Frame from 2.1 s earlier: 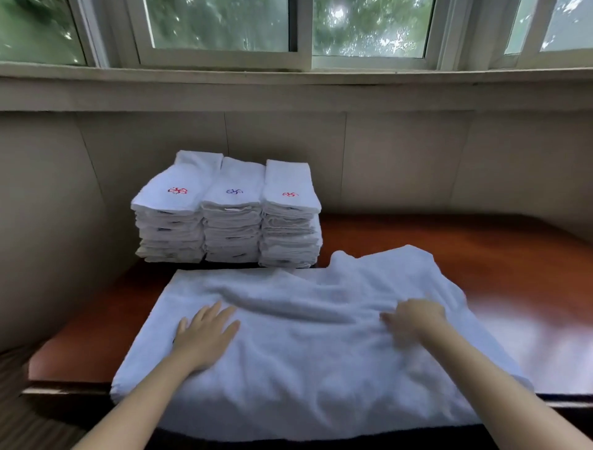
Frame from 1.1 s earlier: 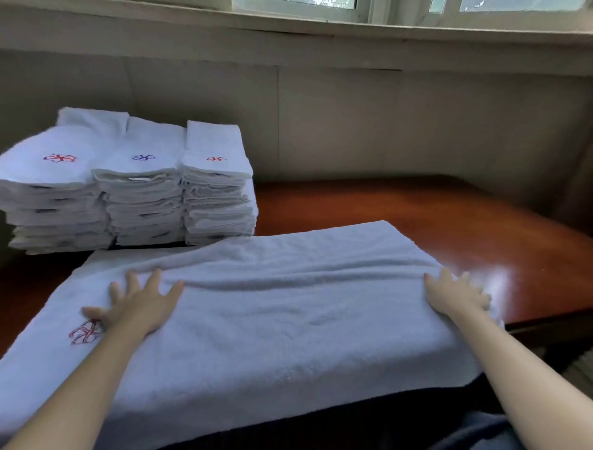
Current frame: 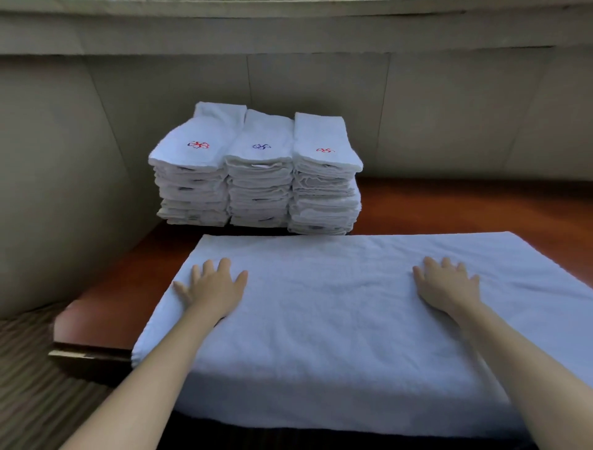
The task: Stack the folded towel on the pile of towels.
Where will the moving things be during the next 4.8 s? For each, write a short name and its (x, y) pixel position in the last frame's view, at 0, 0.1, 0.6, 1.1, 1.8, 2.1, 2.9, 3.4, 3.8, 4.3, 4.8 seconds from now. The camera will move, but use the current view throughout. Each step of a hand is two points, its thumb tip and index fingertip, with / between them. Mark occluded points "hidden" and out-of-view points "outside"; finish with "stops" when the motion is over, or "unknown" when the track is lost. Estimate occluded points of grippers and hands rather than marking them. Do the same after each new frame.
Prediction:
white towel with red flower logo: (357, 320) (353, 323) (351, 327) (330, 314) (335, 297) (339, 305) (362, 328) (361, 330) (357, 330) (366, 331) (393, 310)
left hand: (242, 269)/(226, 259) (239, 266)/(227, 260) (197, 264)/(177, 252) (207, 250)/(192, 255) (200, 215)/(209, 206) (201, 227)/(202, 219) (163, 277)/(151, 273) (193, 278)/(195, 256) (280, 275)/(263, 259) (417, 278)/(406, 261) (500, 240)/(498, 255)
right hand: (416, 268)/(424, 263) (382, 270)/(385, 257) (303, 266)/(304, 250) (300, 257)/(299, 247) (382, 205)/(382, 204) (392, 208)/(393, 214) (409, 301)/(401, 293) (403, 306)/(379, 282) (493, 289)/(473, 281) (576, 292)/(564, 279) (583, 274)/(568, 277)

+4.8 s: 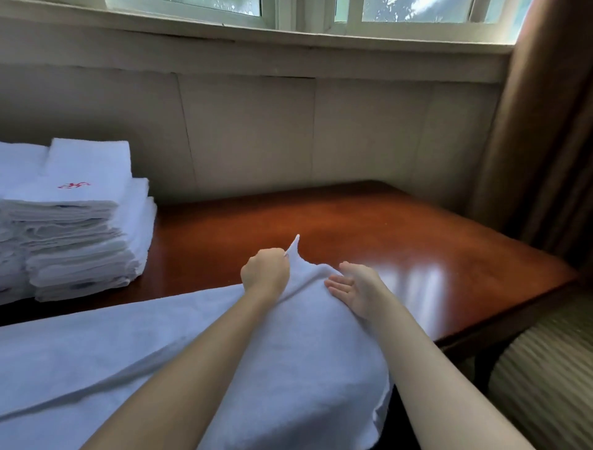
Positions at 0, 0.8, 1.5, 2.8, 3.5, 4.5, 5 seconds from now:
white towel with red flower logo: (185, 362) (175, 397) (120, 416) (121, 392) (112, 385) (81, 374) (100, 334)
left hand: (279, 251)/(281, 266) (226, 356)/(236, 314) outside outside (14, 449)/(35, 388) outside outside
right hand: (340, 266)/(337, 269) (360, 282)/(354, 266) (95, 391)/(113, 368) (133, 333)/(154, 302) (123, 401)/(126, 360) (133, 393)/(155, 393) (165, 268)/(171, 277)

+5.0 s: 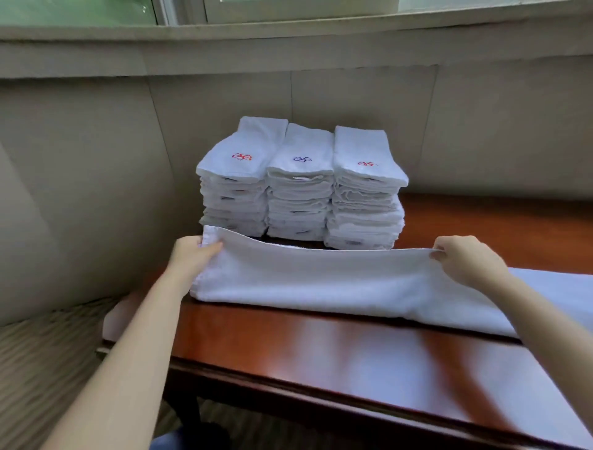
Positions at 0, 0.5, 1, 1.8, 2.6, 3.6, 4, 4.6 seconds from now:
white towel with red flower logo: (389, 286) (382, 283) (399, 293) (413, 325) (383, 317) (415, 322) (417, 323) (448, 330)
left hand: (221, 246)/(220, 251) (230, 249)/(222, 252) (339, 271)/(329, 254) (408, 296)/(404, 277) (452, 326)/(442, 295) (234, 264)/(229, 265) (207, 273)/(193, 282) (310, 258)/(310, 257)
right hand: (437, 249)/(439, 258) (411, 256)/(424, 265) (423, 266)/(439, 270) outside outside (370, 298)/(372, 275) (370, 298)/(371, 276) (385, 271)/(377, 280)

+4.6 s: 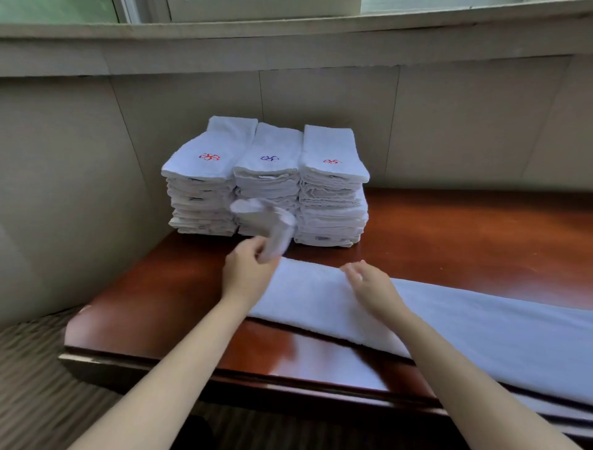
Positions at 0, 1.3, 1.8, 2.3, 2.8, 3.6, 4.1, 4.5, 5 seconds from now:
white towel with red flower logo: (403, 315) (414, 306) (416, 311) (385, 295) (425, 310) (415, 309) (417, 307) (413, 302) (413, 304)
left hand: (274, 254)/(274, 253) (309, 256)/(294, 251) (332, 279)/(321, 266) (317, 267)/(295, 256) (340, 277)/(316, 262) (322, 271)/(316, 266) (332, 263)/(319, 248) (393, 295)/(382, 269) (363, 283)/(349, 262)
right hand: (347, 264)/(342, 272) (426, 236)/(426, 240) (465, 304)/(468, 307) (453, 262)/(452, 258) (547, 307)/(544, 305) (558, 321)/(562, 329) (582, 296)/(564, 282) (442, 300)/(435, 280) (433, 286)/(429, 274)

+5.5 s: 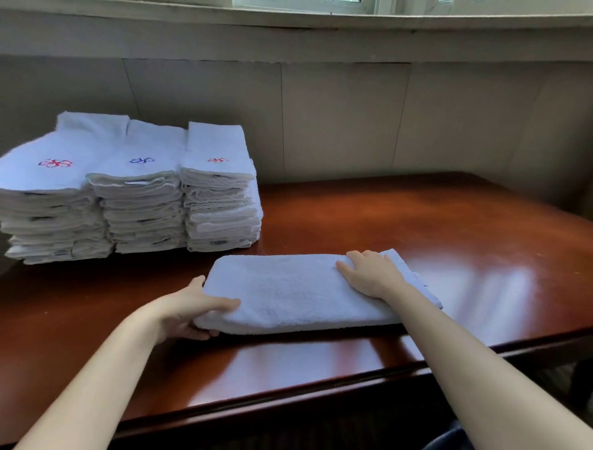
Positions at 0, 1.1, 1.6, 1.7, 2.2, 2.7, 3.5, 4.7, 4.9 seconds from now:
white towel with red flower logo: (310, 291) (281, 339) (274, 319) (269, 306) (158, 179) (146, 144) (155, 150) (142, 139) (142, 139)
left hand: (245, 306)/(221, 288) (225, 303)/(226, 279) (220, 284)/(224, 242) (213, 268)/(218, 226) (93, 139)/(92, 80) (117, 132)/(114, 143) (125, 139)/(126, 130) (103, 207)/(94, 169) (105, 215)/(96, 176)
right hand: (339, 260)/(348, 260) (295, 279)/(284, 277) (297, 282)/(282, 244) (292, 272)/(281, 229) (209, 166)/(196, 106) (178, 143)/(187, 150) (170, 142)/(172, 145) (170, 194)/(175, 172) (218, 199)/(223, 182)

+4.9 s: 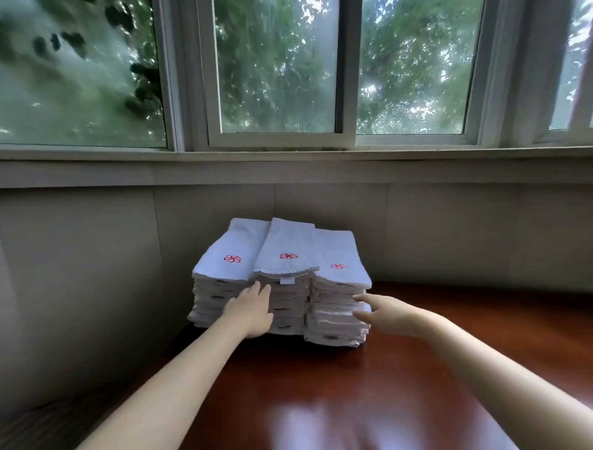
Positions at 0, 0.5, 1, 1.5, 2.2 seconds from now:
white towel with red flower logo: (288, 248) (288, 248) (288, 248) (288, 248) (287, 260)
left hand: (271, 310)/(267, 279) (297, 394)/(285, 362) outside/(287, 396) (283, 255)/(283, 258) (256, 254)/(256, 248)
right hand: (352, 311)/(351, 294) (404, 377)/(399, 369) (391, 397)/(388, 389) (355, 279)/(348, 273) (307, 267)/(312, 255)

